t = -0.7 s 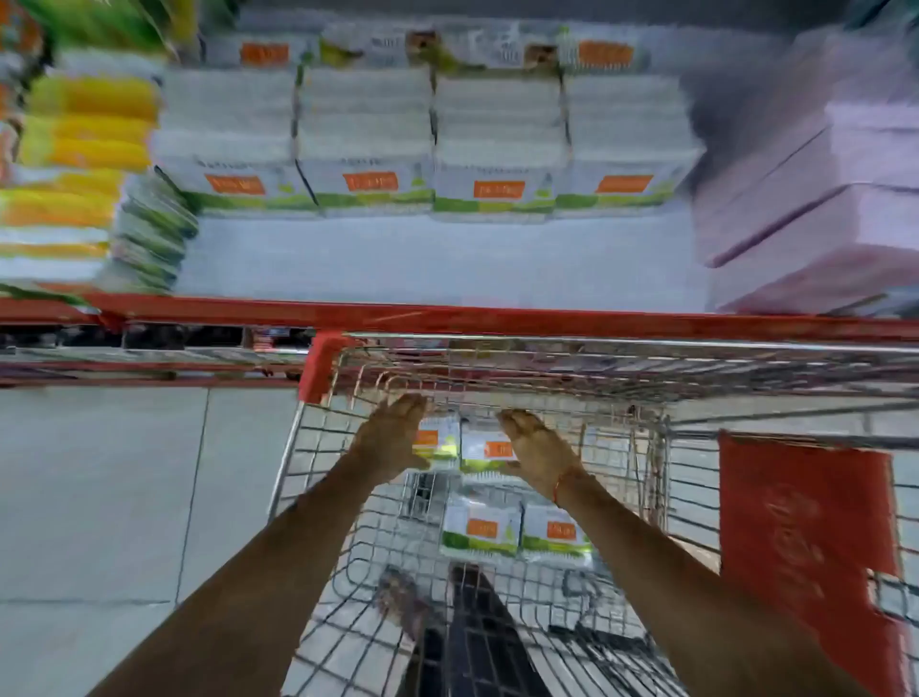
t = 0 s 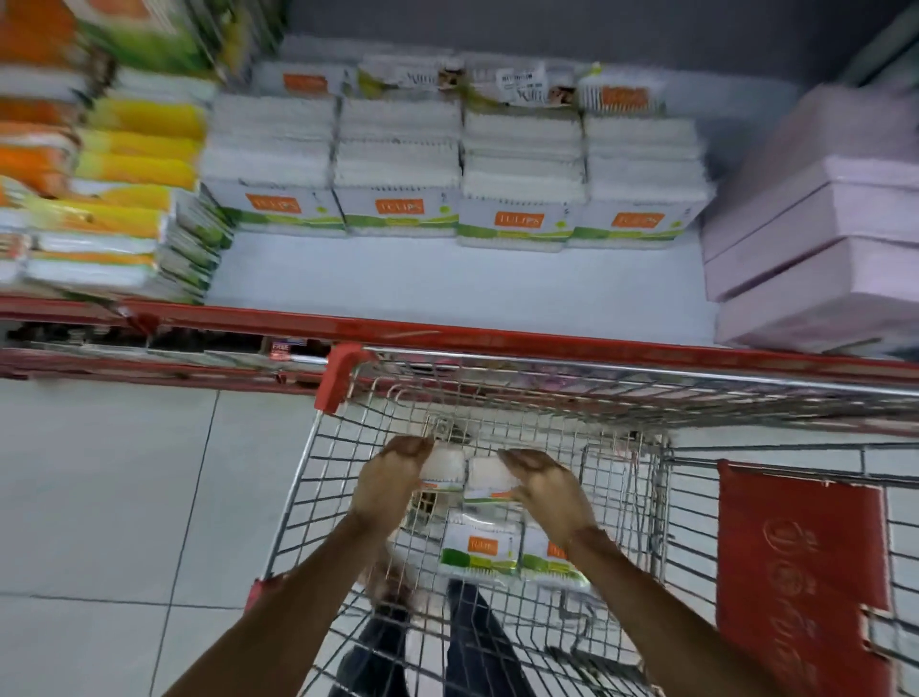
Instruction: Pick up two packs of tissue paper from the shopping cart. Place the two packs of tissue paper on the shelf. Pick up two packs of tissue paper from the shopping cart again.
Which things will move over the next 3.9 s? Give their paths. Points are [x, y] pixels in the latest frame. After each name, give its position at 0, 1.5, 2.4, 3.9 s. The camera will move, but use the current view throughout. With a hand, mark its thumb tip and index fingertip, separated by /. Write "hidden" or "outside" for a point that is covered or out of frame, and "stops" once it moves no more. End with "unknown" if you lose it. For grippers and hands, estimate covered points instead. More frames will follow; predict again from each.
white tissue pack with orange label: [439, 469] [285, 272] [251, 271] [251, 271]
white tissue pack with orange label: [494, 480] [384, 277] stops
white tissue pack with orange label: [481, 542] [481, 542] [481, 542] [510, 383]
white tissue pack with orange label: [553, 555] [553, 555] [553, 555] [623, 395]
left hand: [412, 502]/[424, 451] [272, 306]/[264, 237] [499, 513]/[499, 469] [450, 424]/[495, 352]
right hand: [512, 516]/[502, 458] [371, 297]/[374, 219] [556, 541]/[555, 497] [642, 432]/[646, 361]

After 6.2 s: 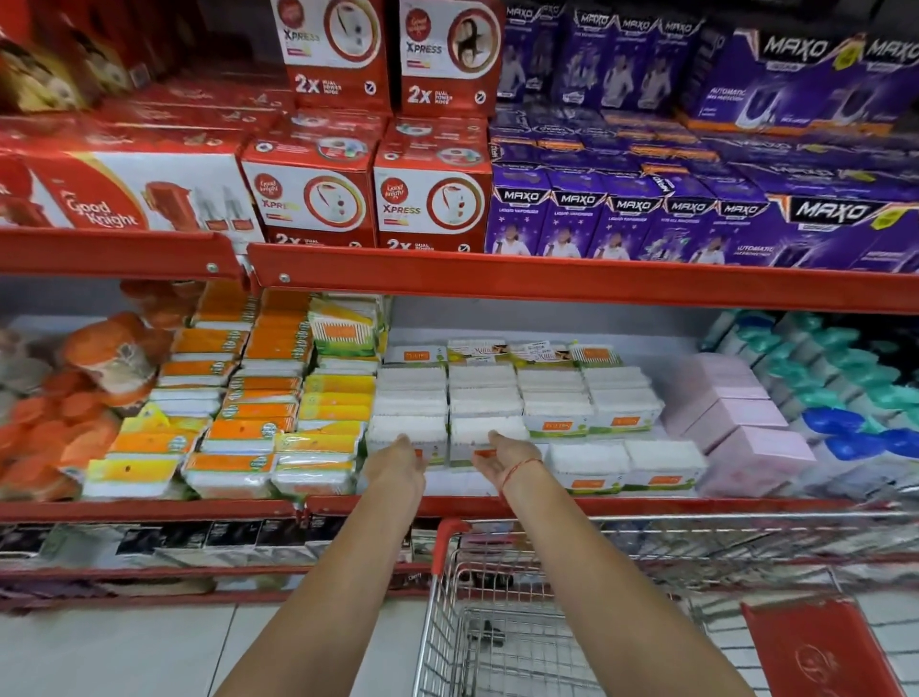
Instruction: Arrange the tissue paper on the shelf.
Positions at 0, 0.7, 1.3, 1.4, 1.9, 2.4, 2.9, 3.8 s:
white tissue pack with orange label: [589, 467] [589, 467] [582, 459] [576, 452] [561, 437] stops
white tissue pack with orange label: [663, 464] [663, 464] [657, 455] [652, 449] [637, 433] stops
left hand: [403, 439]/[406, 446] [487, 458]/[506, 493] [576, 452]/[563, 468] [568, 445]/[556, 459] [554, 429]/[554, 442] [475, 421]/[445, 378] [452, 440]/[419, 382] [596, 444]/[559, 373]
right hand: [479, 435]/[483, 442] [572, 463]/[561, 477] [666, 451]/[656, 460] [659, 444]/[649, 452] [642, 428]/[638, 441] [514, 407]/[525, 369] [458, 446]/[482, 366] [611, 447]/[626, 367]

